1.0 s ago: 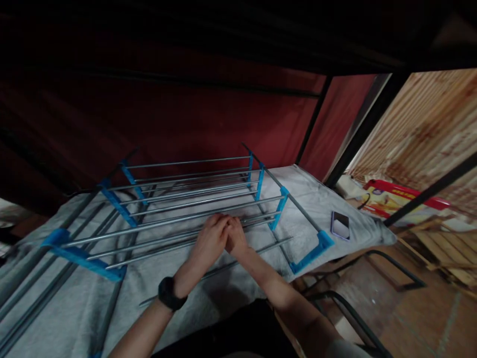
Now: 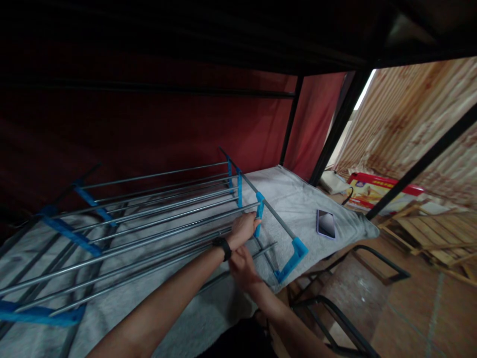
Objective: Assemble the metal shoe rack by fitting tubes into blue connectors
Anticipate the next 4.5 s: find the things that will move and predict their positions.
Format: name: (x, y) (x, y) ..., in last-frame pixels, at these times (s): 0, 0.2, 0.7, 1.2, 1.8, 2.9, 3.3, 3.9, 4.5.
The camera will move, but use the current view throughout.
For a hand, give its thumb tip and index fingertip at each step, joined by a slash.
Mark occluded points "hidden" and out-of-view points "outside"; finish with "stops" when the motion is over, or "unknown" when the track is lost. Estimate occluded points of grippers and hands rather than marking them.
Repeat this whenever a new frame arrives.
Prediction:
silver metal tube: (175, 240) (172, 247) (173, 248) (172, 248) (170, 246) (159, 257) stops
silver metal tube: (214, 279) (214, 279) (214, 279) (214, 279) (214, 279) (214, 279) (214, 279) (214, 279) (194, 292)
left hand: (259, 221)/(256, 221) (259, 221)/(257, 221) (256, 220)/(258, 219) (256, 221)/(257, 220) (256, 221)/(257, 218) (241, 228)/(240, 229) (229, 239)/(226, 232) (196, 254)/(198, 246) (146, 335)/(163, 308)

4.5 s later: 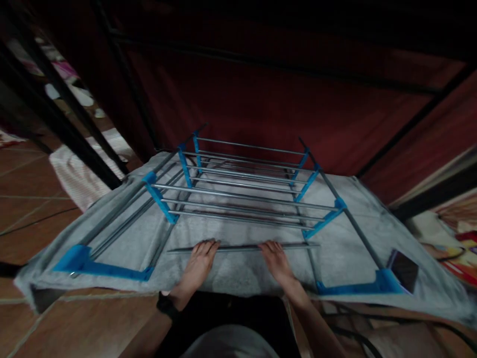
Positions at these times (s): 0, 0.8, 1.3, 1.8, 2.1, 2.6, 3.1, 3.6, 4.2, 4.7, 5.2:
silver metal tube: (242, 248) (230, 236) (238, 234) (239, 236) (240, 235) (236, 233) (238, 229) stops
left hand: (210, 255)/(221, 245) (215, 241)/(220, 237) (213, 239)/(221, 233) (213, 240)/(224, 235) (214, 239)/(224, 235) (222, 237)/(223, 232) (223, 234)/(225, 229) (223, 231)/(226, 227) (223, 231)/(226, 227) (224, 232)/(226, 227) (212, 235)/(216, 225)
right hand: (265, 253)/(257, 249) (258, 239)/(253, 237) (259, 238)/(254, 235) (260, 240)/(254, 236) (260, 239)/(254, 236) (262, 240)/(257, 232) (268, 239)/(262, 229) (270, 235)/(263, 229) (268, 234)/(264, 229) (265, 234)/(263, 228) (260, 236)/(257, 229)

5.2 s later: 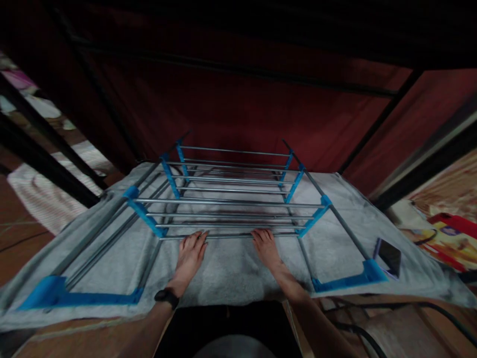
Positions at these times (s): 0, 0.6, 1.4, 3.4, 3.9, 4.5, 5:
silver metal tube: (230, 236) (236, 237) (238, 236) (240, 236) (237, 235) stops
left hand: (205, 245)/(207, 235) (163, 244)/(162, 235) (166, 243)/(169, 241) (169, 244)/(173, 242) unknown
right hand: (254, 241)/(250, 233) (220, 241)/(211, 238) (225, 239)/(216, 239) (223, 240)/(217, 241) (224, 239)/(218, 237) (264, 247)/(258, 239) (310, 243)/(307, 232)

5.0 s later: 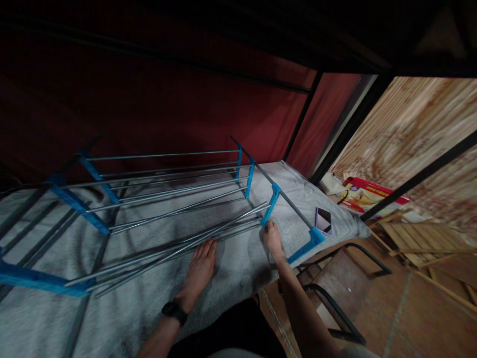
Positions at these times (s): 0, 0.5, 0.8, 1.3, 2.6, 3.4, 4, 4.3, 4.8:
silver metal tube: (190, 235) (190, 235) (190, 235) (190, 235) (193, 243) (190, 244) (206, 241) (215, 241) (186, 239)
silver metal tube: (194, 249) (192, 247) (189, 248) (187, 249) (173, 263) stops
silver metal tube: (198, 241) (198, 241) (198, 241) (198, 241) (197, 244) (169, 257) (191, 303) (170, 304) (172, 293)
metal rack frame with blue connectors: (177, 204) (177, 203) (174, 203) (173, 204) (158, 218) stops
left hand: (213, 255)/(218, 243) (210, 245)/(221, 237) (210, 246)/(220, 239) (208, 247)/(220, 240) (181, 262)/(176, 240) (165, 267)/(178, 251) (145, 326)/(169, 306) (142, 323)/(167, 301) (151, 306)/(168, 286)
right hand: (269, 232)/(264, 222) (268, 232)/(262, 225) (267, 232)/(261, 225) (266, 234)/(261, 228) (235, 230)/(235, 227) (227, 232)/(228, 232) (246, 237)/(244, 233) (251, 238)/(249, 234) (228, 234)/(228, 234)

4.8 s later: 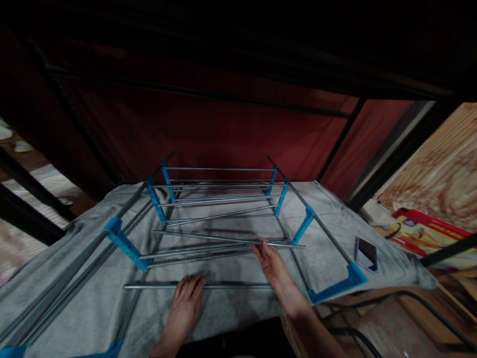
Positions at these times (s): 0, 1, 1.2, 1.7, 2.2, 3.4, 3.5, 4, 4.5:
silver metal tube: (233, 240) (227, 245) (226, 242) (227, 235) (230, 241) (220, 239) stops
left hand: (194, 294)/(207, 280) (192, 257)/(205, 239) (191, 248)/(206, 234) (191, 241)/(204, 230) (196, 248)/(206, 237) (196, 248)/(207, 237) (203, 245)/(214, 233) (287, 233)/(290, 230) (303, 232)/(299, 230)
right hand: (265, 244)/(264, 243) (271, 248)/(272, 248) (270, 246)/(272, 246) (272, 239)/(273, 239) (272, 241)/(273, 240) (267, 236)/(268, 234) (267, 234)/(267, 232) (269, 233)/(262, 231) (278, 239)/(278, 239)

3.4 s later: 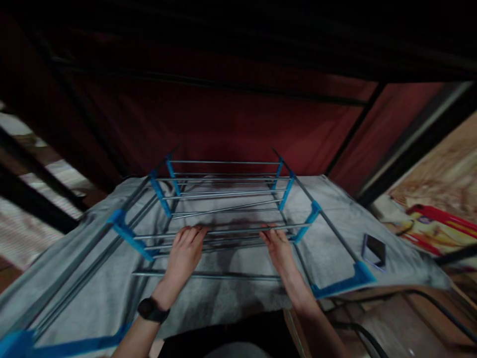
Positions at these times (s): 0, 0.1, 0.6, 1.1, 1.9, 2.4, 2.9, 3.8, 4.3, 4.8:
left hand: (201, 240)/(212, 229) (208, 237)/(219, 227) (293, 229)/(297, 226) (310, 228)/(306, 226) (302, 225)/(303, 229) (303, 225)/(306, 223) (239, 267)/(251, 258) (254, 245)/(260, 235) (260, 238)/(265, 232) (286, 234)/(292, 232)
right hand: (273, 231)/(274, 229) (273, 229)/(273, 227) (274, 228)/(267, 226) (284, 235)/(284, 234) (305, 229)/(301, 219) (304, 229)/(303, 217) (295, 254)/(295, 242) (297, 242)/(299, 232) (298, 237)/(297, 233) (298, 236)/(296, 231)

